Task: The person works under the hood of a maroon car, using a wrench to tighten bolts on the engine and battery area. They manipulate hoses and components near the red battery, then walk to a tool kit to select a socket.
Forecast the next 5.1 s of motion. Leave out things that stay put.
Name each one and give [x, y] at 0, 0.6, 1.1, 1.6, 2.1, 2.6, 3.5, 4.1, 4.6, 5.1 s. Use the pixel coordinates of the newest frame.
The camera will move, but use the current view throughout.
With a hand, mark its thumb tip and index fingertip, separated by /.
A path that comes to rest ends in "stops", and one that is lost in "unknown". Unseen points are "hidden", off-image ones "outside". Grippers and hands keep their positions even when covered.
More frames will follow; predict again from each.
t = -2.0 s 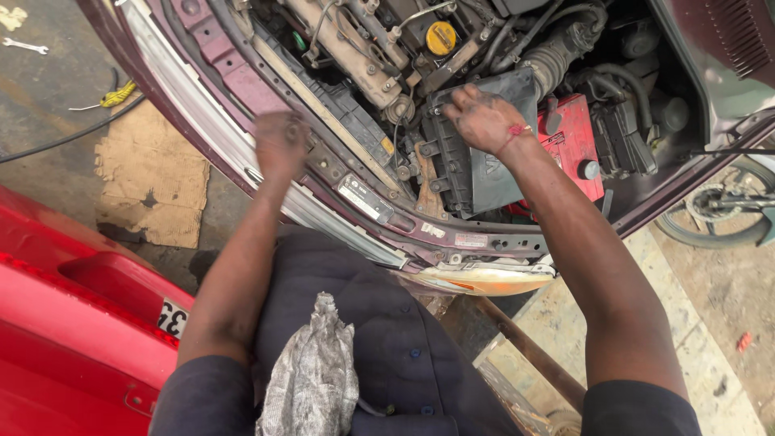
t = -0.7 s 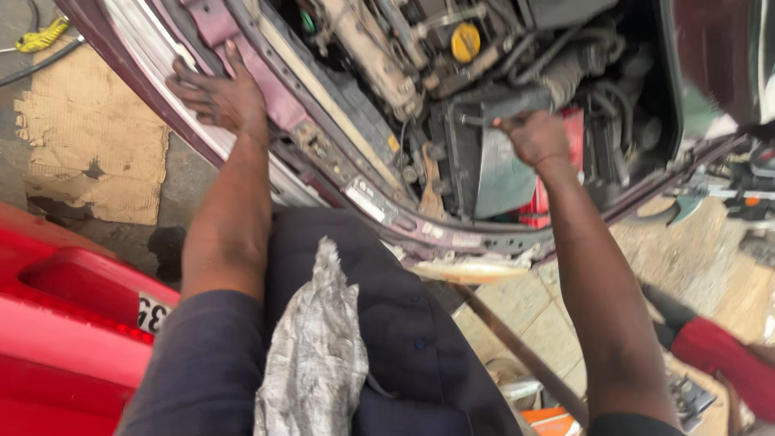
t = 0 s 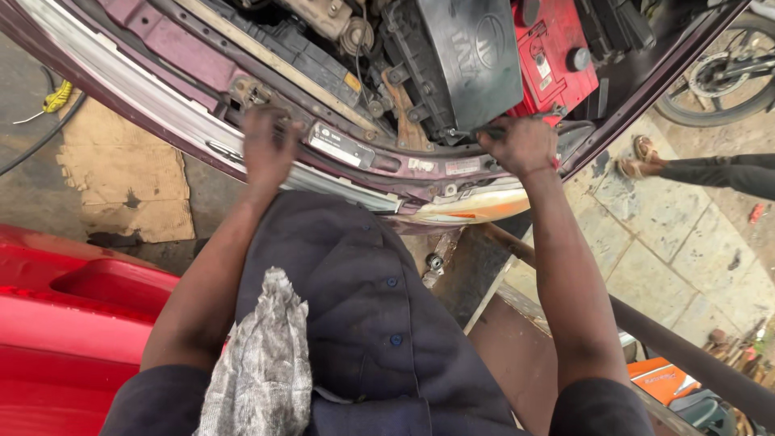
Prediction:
black-handled socket driver: [483, 133] [487, 133] [486, 139] [486, 137] [525, 138] [577, 128] [567, 84] [563, 82] [568, 76] [562, 81]
left hand: [294, 126]/[283, 118] [354, 162]/[346, 155] [349, 162]/[342, 153] [342, 164]/[331, 155] [345, 172]/[336, 164] [438, 147]/[441, 114] [497, 94]/[505, 49] stops
right hand: [478, 140]/[494, 131] [482, 139]/[494, 127] [484, 151]/[487, 136] [476, 135]/[484, 136] [518, 137]/[532, 135] [570, 127]/[581, 124] [556, 89]/[585, 67] [549, 91]/[569, 69] [557, 84]/[566, 66] [551, 81]/[566, 69]

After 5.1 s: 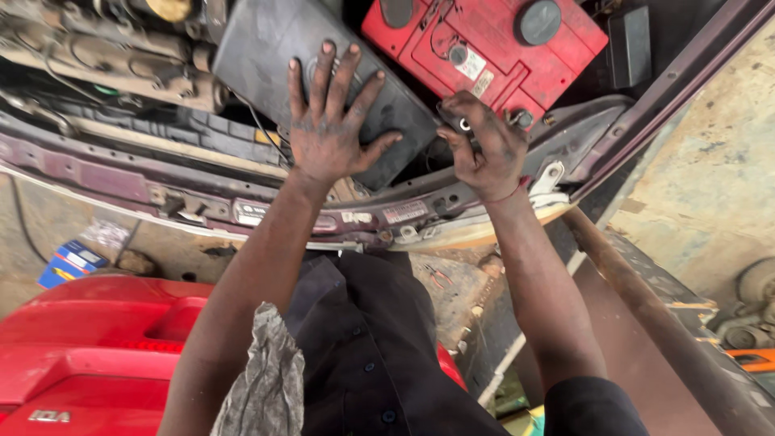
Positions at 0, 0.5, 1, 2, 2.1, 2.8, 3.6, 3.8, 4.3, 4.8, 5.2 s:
black-handled socket driver: [455, 119] [454, 54] outside outside outside [374, 20] outside outside outside outside outside
left hand: [399, 132]/[380, 72] [399, 134]/[377, 79] [398, 135]/[378, 81] [397, 134]/[375, 82] [396, 133]/[374, 84] [398, 136]/[387, 76] [398, 135]/[406, 105] [392, 131]/[399, 98] [387, 123]/[390, 83] [392, 135]/[398, 84] [336, 140]/[330, 106]
right hand: [438, 122]/[454, 101] [453, 86]/[482, 48] outside [330, 1]/outside outside [390, 28]/outside outside outside [226, 2]/outside outside outside

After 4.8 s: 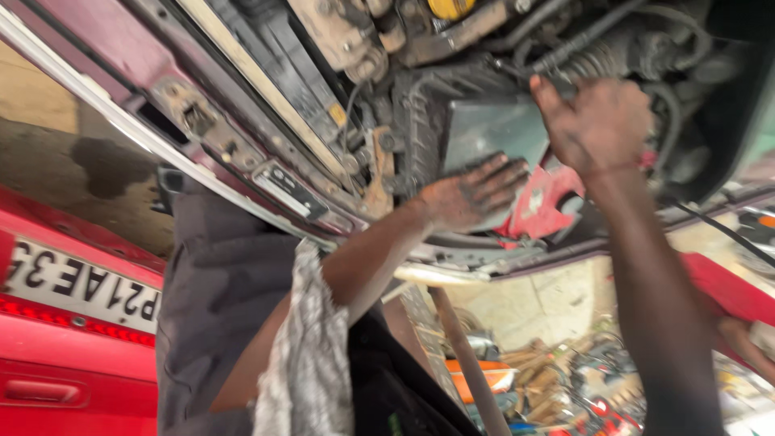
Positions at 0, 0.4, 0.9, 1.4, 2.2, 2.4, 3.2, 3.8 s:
black-handled socket driver: [557, 87] [558, 79] [502, 165] [484, 263] [369, 262] [362, 254] [146, 202] outside
left hand: [481, 216]/[510, 191] [475, 212]/[493, 191] [430, 129]/[396, 100] [448, 160]/[424, 138] [381, 249]/[382, 232] [364, 249]/[365, 219] [51, 144]/[105, 132] outside
right hand: [536, 88]/[573, 106] [552, 106]/[589, 124] [517, 192]/[519, 200] [500, 290]/[479, 297] [354, 283]/[373, 259] [351, 269]/[364, 241] [152, 208]/[158, 206] outside

